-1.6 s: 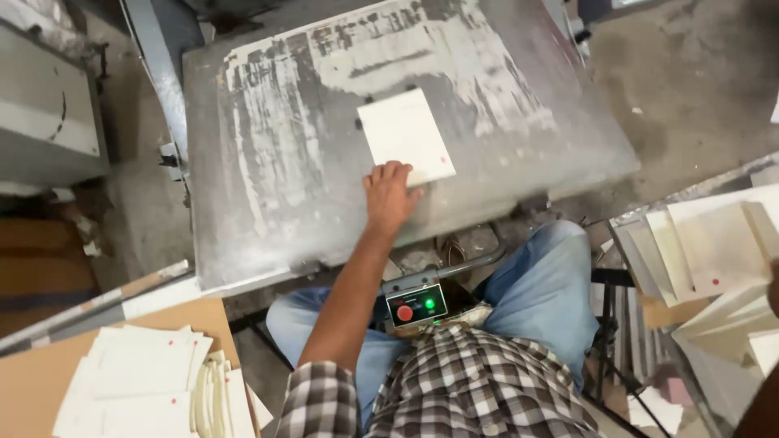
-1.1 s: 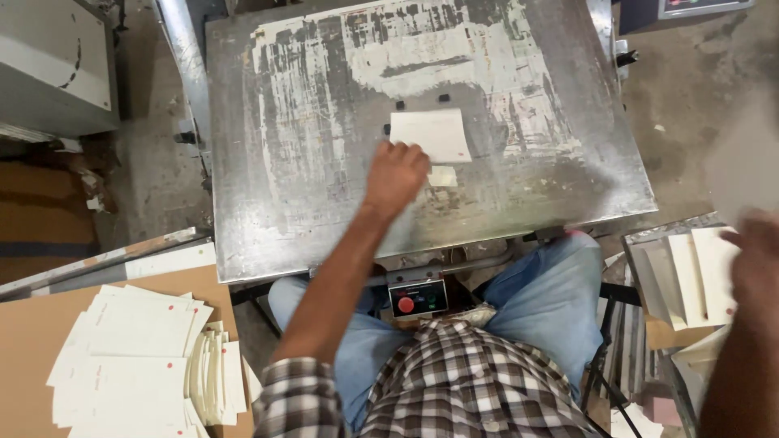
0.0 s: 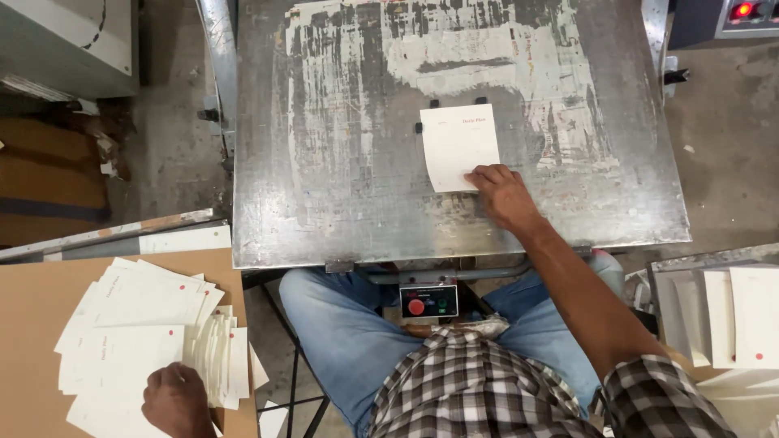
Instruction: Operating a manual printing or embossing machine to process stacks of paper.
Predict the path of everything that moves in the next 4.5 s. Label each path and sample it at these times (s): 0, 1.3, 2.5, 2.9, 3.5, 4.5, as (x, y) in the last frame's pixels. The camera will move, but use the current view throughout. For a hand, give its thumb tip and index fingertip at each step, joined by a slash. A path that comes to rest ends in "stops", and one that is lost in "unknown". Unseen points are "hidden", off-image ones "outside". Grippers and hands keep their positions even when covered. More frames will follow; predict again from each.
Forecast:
cream printed paper sheet: (460, 147) hidden hidden (453, 107) (461, 143) (111, 367)
cream printed paper sheet: (757, 314) hidden outside hidden hidden (452, 146)
left hand: (179, 369)/(183, 375) (315, 342)/(317, 328) (316, 275)/(318, 264) (452, 193)/(452, 181) (450, 189)/(454, 186) (153, 384)/(157, 391)
right hand: (488, 193)/(471, 176) (495, 189)/(498, 174) (752, 334)/(762, 318) unknown

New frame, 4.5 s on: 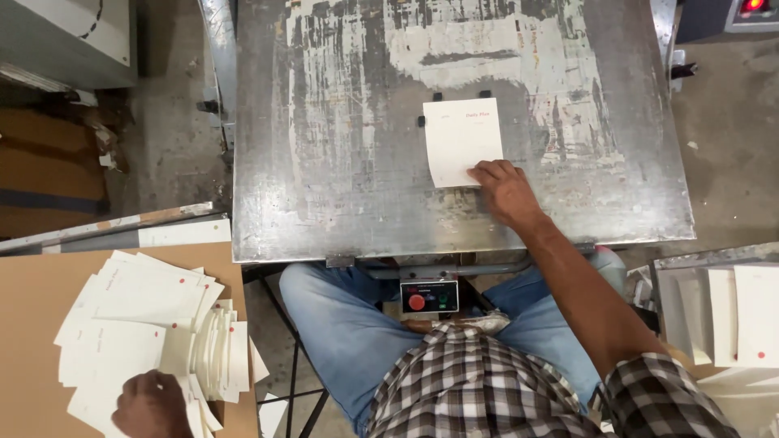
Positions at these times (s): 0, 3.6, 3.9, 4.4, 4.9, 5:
cream printed paper sheet: (116, 359) (135, 374) (135, 374) hidden hidden hidden
cream printed paper sheet: (463, 142) (475, 139) (319, 139) (132, 353) (136, 360) (137, 363)
cream printed paper sheet: (758, 314) outside (510, 170) (465, 148) stops
left hand: (156, 377)/(160, 383) (453, 169)/(457, 167) (280, 151)/(281, 160) (144, 372)/(149, 378) (176, 368)/(182, 381) (180, 369)/(185, 379)
right hand: (490, 189)/(473, 172) outside (535, 210)/(520, 195) (491, 193)/(476, 175) stops

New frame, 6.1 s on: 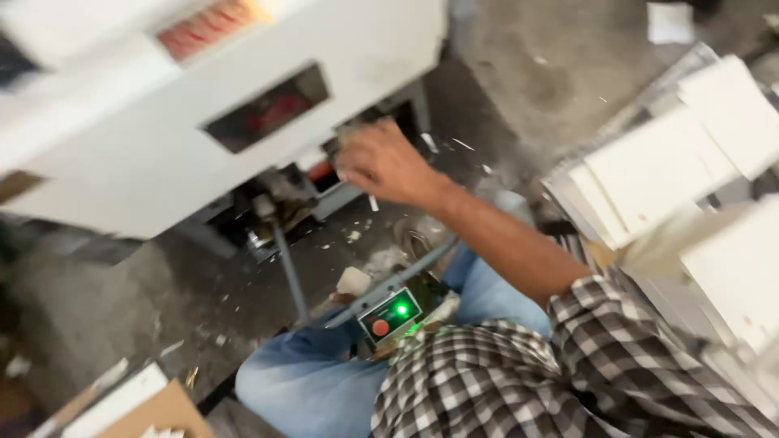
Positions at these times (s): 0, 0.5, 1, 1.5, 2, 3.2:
cream printed paper sheet: hidden hidden hidden (296, 139) (328, 182) outside
cream printed paper sheet: (657, 168) (656, 165) (647, 170) (636, 171) (641, 103) (329, 184)
right hand: (347, 177)/(346, 159) (595, 197)/(624, 182) (610, 206)/(620, 192) (625, 202)/(634, 187) (648, 156)/(645, 153) (368, 213)/(348, 205)

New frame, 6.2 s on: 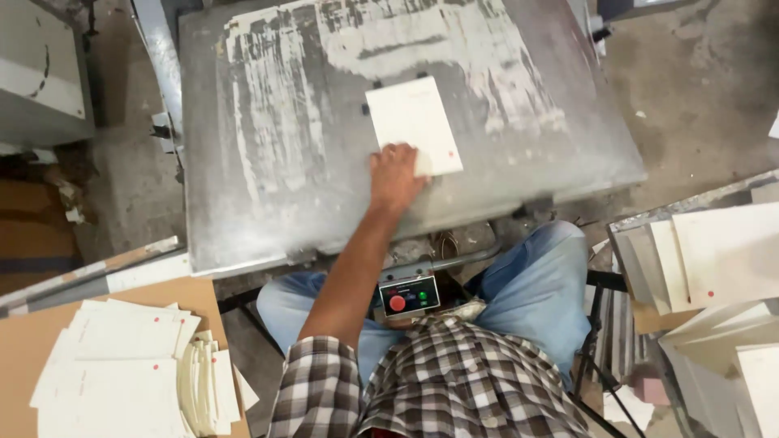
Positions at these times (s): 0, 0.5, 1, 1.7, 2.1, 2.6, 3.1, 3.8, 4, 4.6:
cream printed paper sheet: (414, 127) (357, 157) (224, 287) (98, 411) (107, 417) stops
cream printed paper sheet: hidden (497, 145) (414, 146) (417, 131) (418, 124) (396, 80) hidden hidden hidden (393, 143)
cream printed paper sheet: (730, 253) (730, 253) (730, 253) (730, 253) (730, 253) (730, 253) (730, 253) (740, 252) (747, 250) (735, 235)
left hand: (424, 173)/(416, 152) (328, 171)/(328, 173) unknown

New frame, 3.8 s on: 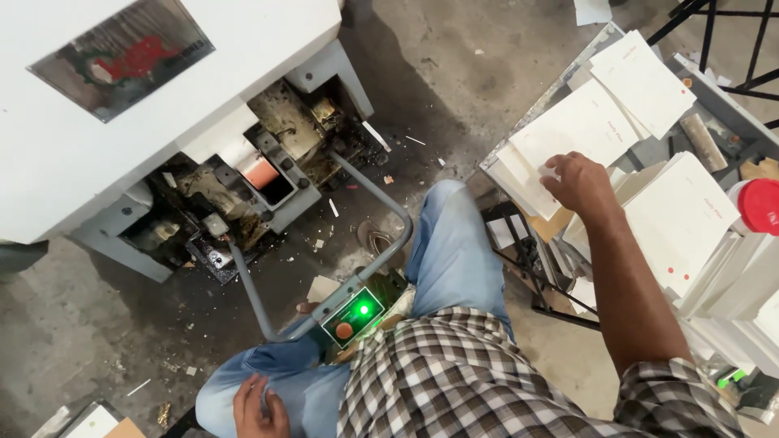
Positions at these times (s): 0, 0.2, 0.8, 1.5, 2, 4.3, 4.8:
cream printed paper sheet: hidden hidden (234, 206) (125, 329) outside hidden hidden
cream printed paper sheet: (575, 136) (578, 132) (569, 122) (306, 200) (260, 198) hidden hidden
cream printed paper sheet: hidden hidden hidden (539, 166) (539, 166) (577, 141) (581, 143)
left hand: (269, 391)/(264, 379) (271, 375)/(267, 363) (285, 238)/(266, 223) (83, 368)/(76, 384) outside unknown
right hand: (545, 180)/(551, 166) (553, 176)/(551, 165) (581, 146)/(577, 149) (357, 216)/(337, 207) (319, 214)/(297, 209) (540, 185)/(553, 167) (549, 189)/(556, 173)

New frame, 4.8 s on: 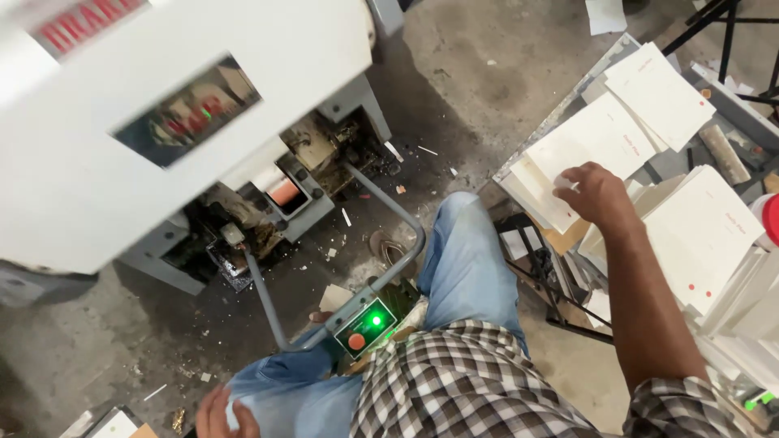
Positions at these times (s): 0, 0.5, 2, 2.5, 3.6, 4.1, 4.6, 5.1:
cream printed paper sheet: hidden (250, 184) outside outside hidden hidden hidden outside
cream printed paper sheet: (589, 146) (582, 146) (271, 209) (278, 211) hidden hidden hidden (244, 200)
cream printed paper sheet: hidden hidden (548, 177) (548, 177) (594, 157) (593, 159) (609, 161) (571, 149)
left hand: (235, 401)/(225, 391) (295, 251)/(288, 238) outside outside unknown
right hand: (557, 192)/(565, 176) (572, 183)/(569, 167) (331, 222)/(307, 219) (337, 226)/(313, 218) (525, 198)/(548, 177) (546, 197)/(556, 180) (572, 191)/(578, 182) (569, 175)/(565, 169)

